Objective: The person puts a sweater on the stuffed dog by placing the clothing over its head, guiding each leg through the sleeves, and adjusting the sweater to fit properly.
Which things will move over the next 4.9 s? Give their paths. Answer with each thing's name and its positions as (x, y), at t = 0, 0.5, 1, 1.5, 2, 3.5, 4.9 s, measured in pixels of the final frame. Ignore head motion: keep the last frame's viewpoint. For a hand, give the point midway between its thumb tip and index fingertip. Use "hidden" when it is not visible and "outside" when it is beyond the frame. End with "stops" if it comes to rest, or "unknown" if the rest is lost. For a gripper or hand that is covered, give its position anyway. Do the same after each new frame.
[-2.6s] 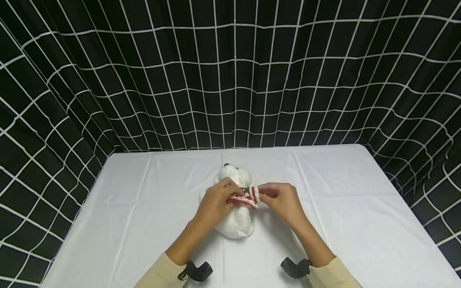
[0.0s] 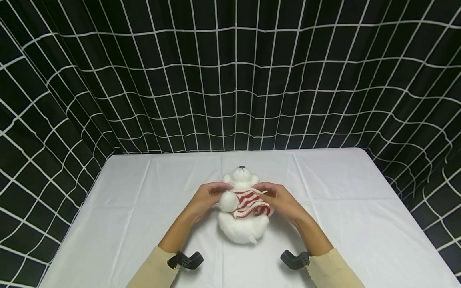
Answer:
red and white striped sweater: (249, 202) (248, 201) (243, 194) (244, 196) (244, 196) (240, 194) (245, 201)
left hand: (239, 188) (238, 187) (237, 186) (237, 192) (235, 189) (238, 207) (236, 205)
right hand: (261, 189) (263, 187) (262, 181) (264, 191) (262, 186) (261, 207) (248, 194)

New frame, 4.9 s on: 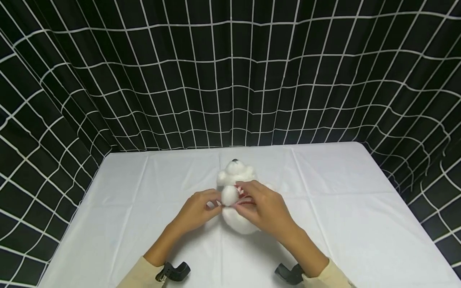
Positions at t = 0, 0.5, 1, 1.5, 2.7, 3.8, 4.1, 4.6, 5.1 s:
red and white striped sweater: (243, 197) (252, 186) (244, 187) (244, 188) (237, 191) (241, 190) (242, 193) stops
left hand: (234, 201) (238, 184) (237, 181) (235, 181) (244, 169) (235, 200) (228, 204) (233, 194) (239, 188)
right hand: (245, 190) (241, 193) (244, 197) (242, 198) (264, 194) (266, 204) (277, 209) (275, 209) (265, 188)

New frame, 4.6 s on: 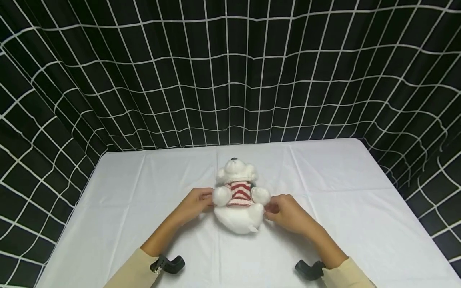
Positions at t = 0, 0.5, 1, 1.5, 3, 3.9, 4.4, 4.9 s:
white stuffed dog: (239, 198) (240, 197) (241, 196) (241, 186) (241, 196) stops
left hand: (231, 192) (237, 186) (239, 185) (241, 176) (238, 195) (241, 179) (233, 179) (238, 175)
right hand: (273, 206) (262, 186) (259, 184) (260, 177) (264, 186) (258, 181) (266, 185) (260, 180)

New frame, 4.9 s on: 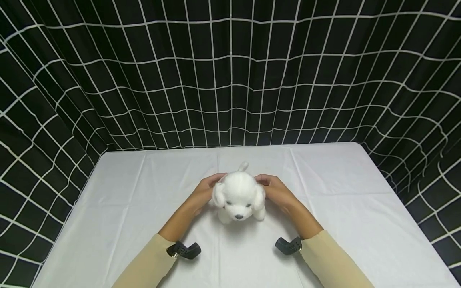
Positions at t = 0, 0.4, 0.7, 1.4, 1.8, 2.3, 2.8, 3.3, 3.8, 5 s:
white stuffed dog: (239, 195) (241, 199) (241, 197) (238, 199) (239, 200) (238, 198) (238, 200) (240, 202) (241, 202) (238, 209)
red and white striped sweater: hidden (253, 179) (259, 179) hidden hidden (261, 191) (243, 177) (233, 180) (232, 182) (238, 186)
left hand: (239, 177) (246, 177) (243, 177) (237, 174) (234, 177) (224, 183) (242, 193) (245, 191) (245, 197) (240, 206)
right hand: (261, 182) (259, 182) (260, 179) (262, 180) (264, 184) (272, 191) (258, 181) (252, 181) (253, 174) (251, 201)

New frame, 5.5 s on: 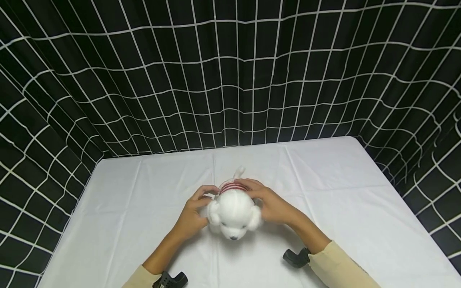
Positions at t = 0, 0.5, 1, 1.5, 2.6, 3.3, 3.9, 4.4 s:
white stuffed dog: (234, 210) (233, 206) (233, 208) (233, 206) (233, 203) (234, 206) (232, 204) (232, 200)
left hand: (230, 206) (238, 198) (237, 199) (234, 189) (236, 188) (226, 195) (234, 207) (235, 205)
right hand: (248, 203) (252, 193) (256, 186) (254, 185) (251, 183) (262, 189) (255, 203) (253, 198)

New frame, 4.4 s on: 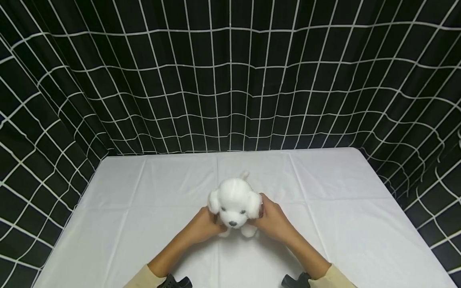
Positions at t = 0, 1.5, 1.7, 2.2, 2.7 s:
left hand: (239, 209) (225, 191) (235, 193) (231, 197) (234, 204)
right hand: (257, 203) (266, 191) (261, 192) (262, 193) (258, 199)

